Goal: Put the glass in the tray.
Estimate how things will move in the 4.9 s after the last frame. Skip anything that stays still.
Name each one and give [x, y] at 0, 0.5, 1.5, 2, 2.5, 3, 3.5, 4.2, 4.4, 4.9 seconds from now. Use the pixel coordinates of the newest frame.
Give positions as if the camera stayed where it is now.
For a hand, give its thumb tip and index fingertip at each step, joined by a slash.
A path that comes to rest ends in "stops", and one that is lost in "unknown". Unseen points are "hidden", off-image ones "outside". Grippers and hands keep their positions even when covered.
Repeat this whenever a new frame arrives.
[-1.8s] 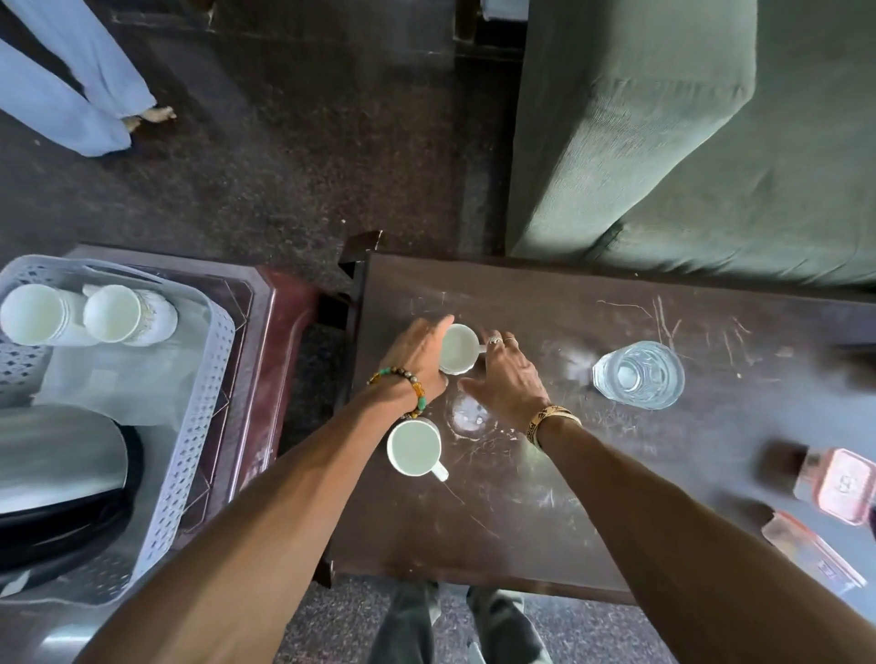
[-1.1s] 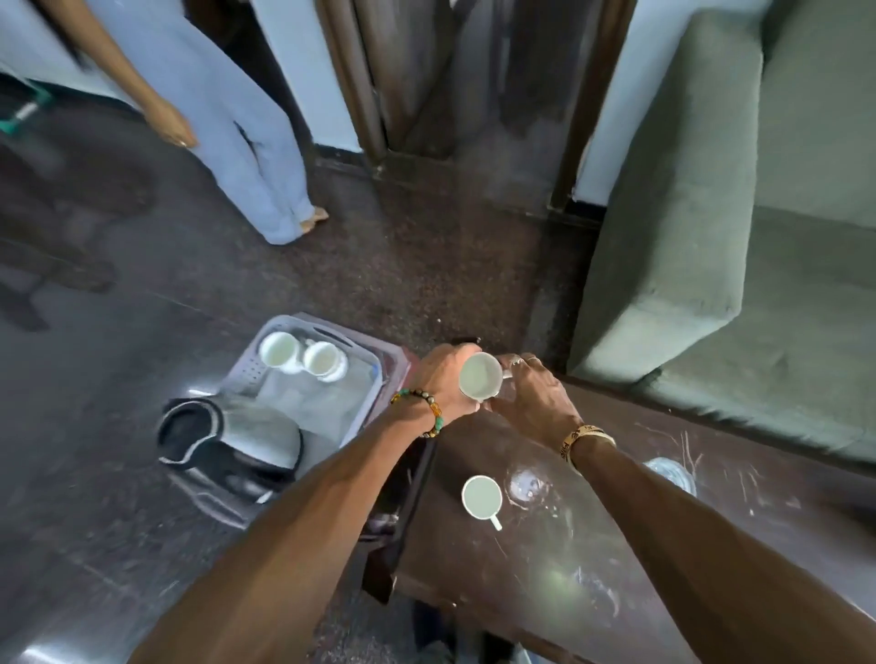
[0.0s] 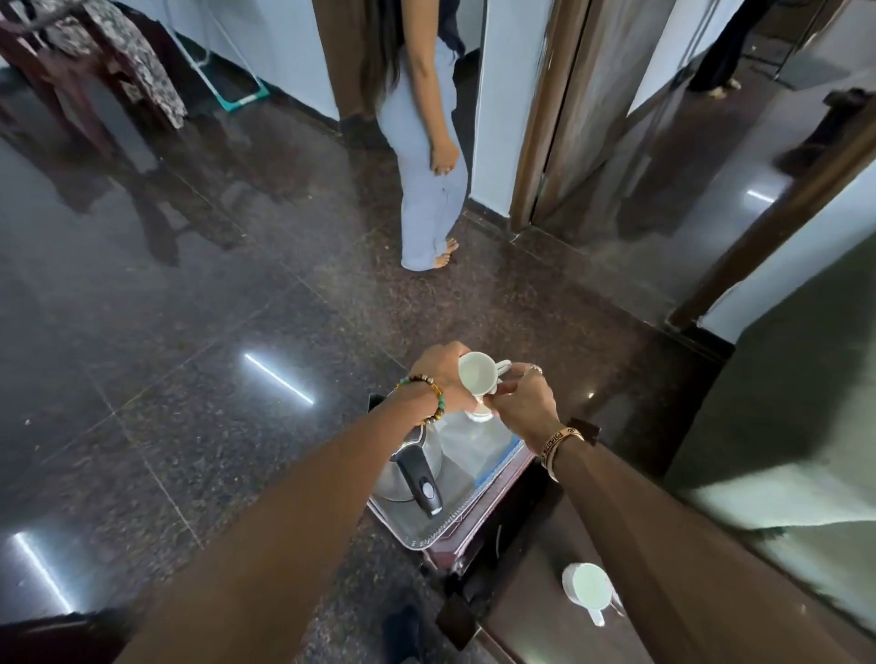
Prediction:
white mug: [478, 372] [456, 383] [413, 397] [417, 405] [418, 405] [415, 399] stops
left hand: [484, 407]/[471, 357] [448, 401]/[450, 373] [404, 395]/[402, 397] [397, 393]/[399, 399] [412, 397]/[409, 396] [417, 372]/[415, 378] [566, 385]/[567, 370] outside/[812, 642] outside [677, 654]/[681, 620]
right hand: [479, 398]/[498, 374] [468, 404]/[456, 382] [423, 399]/[414, 386] [427, 401]/[425, 388] [435, 404]/[426, 392] [459, 385]/[450, 371] [589, 409]/[594, 389] outside outside outside

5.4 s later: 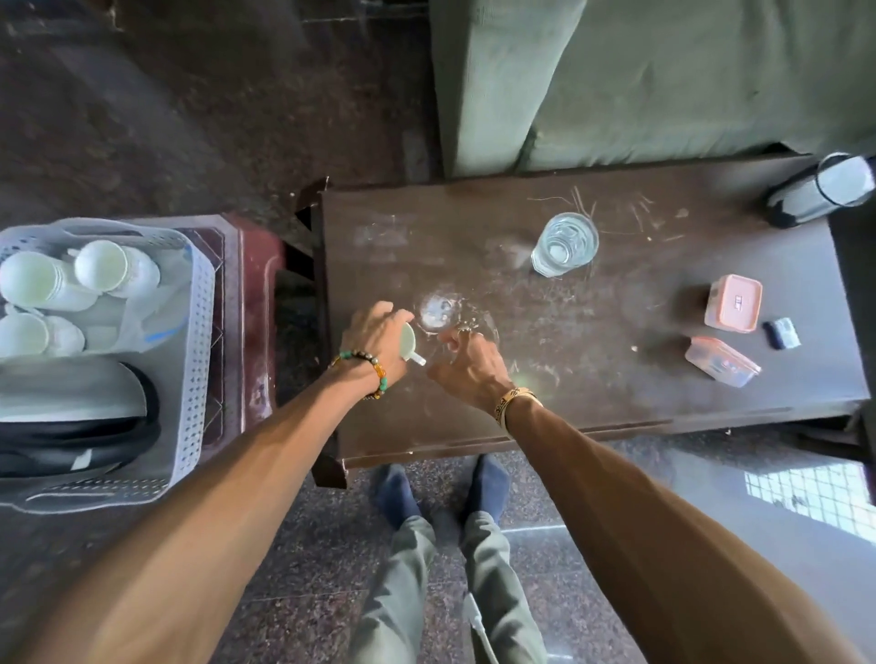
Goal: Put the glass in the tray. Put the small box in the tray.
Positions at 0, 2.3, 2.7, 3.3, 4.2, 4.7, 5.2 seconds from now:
white mug: [405, 342] [104, 324] [146, 340] [108, 333] [120, 325] stops
right hand: [455, 366]/[442, 342] [78, 312]/[67, 310] [115, 318]/[113, 312] [88, 317]/[125, 315] [69, 95]/outside [798, 377]/outside unknown

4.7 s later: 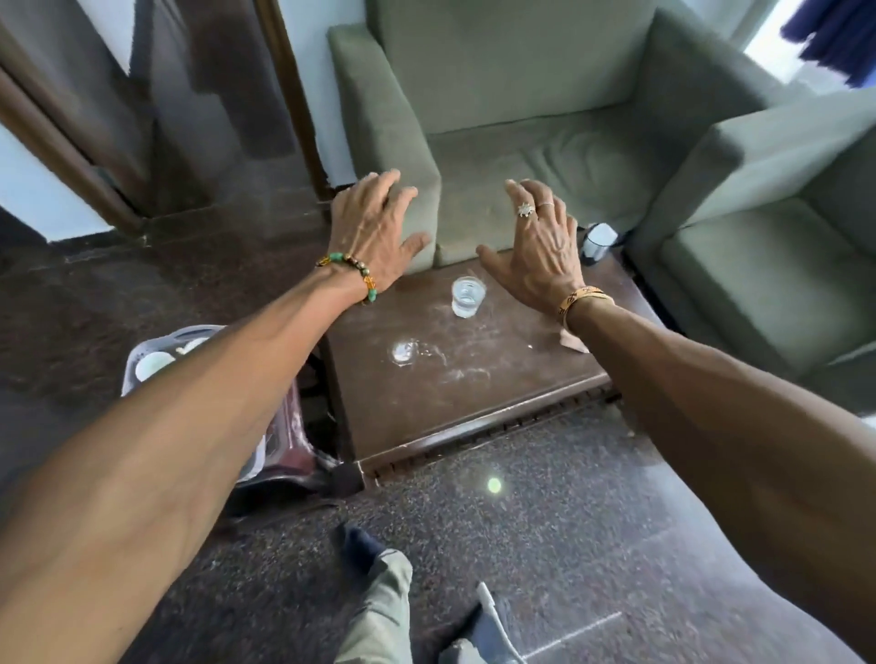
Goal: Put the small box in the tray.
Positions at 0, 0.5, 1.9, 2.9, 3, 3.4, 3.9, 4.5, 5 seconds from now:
small plastic box with pink lid: [574, 341] [574, 341] [574, 341] [591, 353] [596, 351] [580, 278] [457, 275] [291, 336] [254, 342]
left hand: [429, 235]/[408, 190] [711, 254]/[706, 201] [685, 275]/[675, 259] [600, 344]/[580, 337] [602, 344]/[588, 334] [585, 273]/[570, 260] [455, 267]/[438, 273] [284, 342]/[274, 339] [242, 349]/[229, 345]
right hand: [482, 251]/[514, 186] [794, 270]/[861, 219] [718, 268]/[737, 245] [608, 340]/[607, 347] [610, 336]/[607, 338] [597, 269]/[594, 270] [469, 266]/[466, 269] [314, 329]/[303, 330] [274, 340]/[263, 346]

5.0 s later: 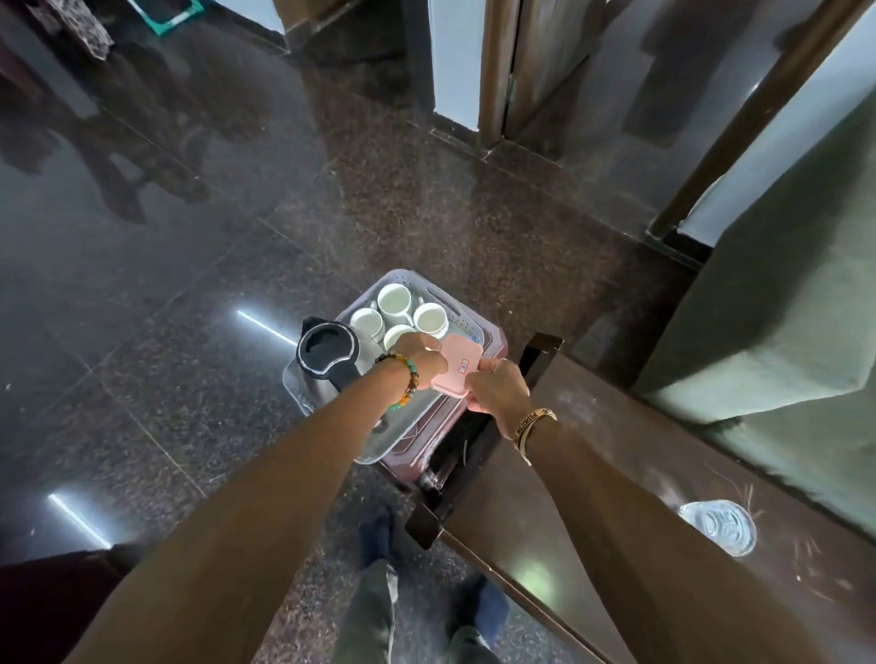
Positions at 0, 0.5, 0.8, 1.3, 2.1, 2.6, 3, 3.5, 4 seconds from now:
small plastic box with pink lid: [457, 364] [451, 332] [453, 335] [449, 341] hidden hidden hidden [458, 360] [458, 360]
left hand: [442, 366]/[439, 346] [437, 337]/[441, 325] [438, 337]/[445, 329] [436, 334]/[443, 329] [567, 348]/[575, 343] [666, 407]/[673, 396] outside outside outside
right hand: [472, 383]/[460, 375] [453, 344]/[458, 348] [453, 346]/[461, 350] [450, 343]/[464, 348] [568, 360]/[597, 338] [703, 480]/[763, 439] outside outside outside

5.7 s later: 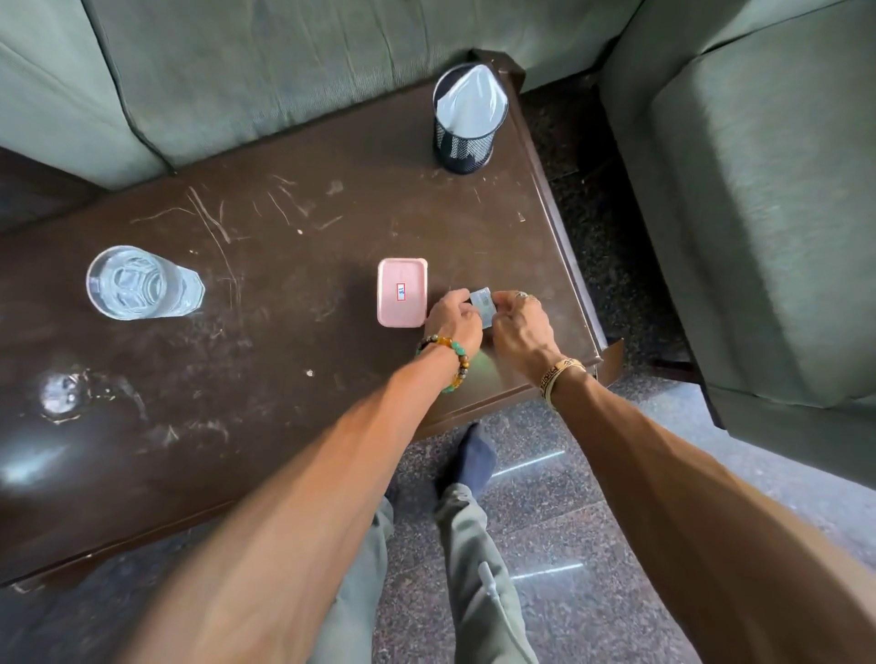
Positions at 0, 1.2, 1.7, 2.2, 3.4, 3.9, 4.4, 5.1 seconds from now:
small plastic box with pink lid: [401, 292] [405, 295] [355, 286] outside outside outside outside outside
small grey matchbox: [482, 305] [401, 294] [349, 285] outside outside outside outside outside
left hand: [465, 307]/[469, 297] [380, 295]/[387, 295] [326, 298]/[323, 272] outside outside outside outside outside
right hand: [501, 313]/[493, 306] [419, 305]/[411, 307] [375, 299]/[354, 294] outside outside outside outside outside

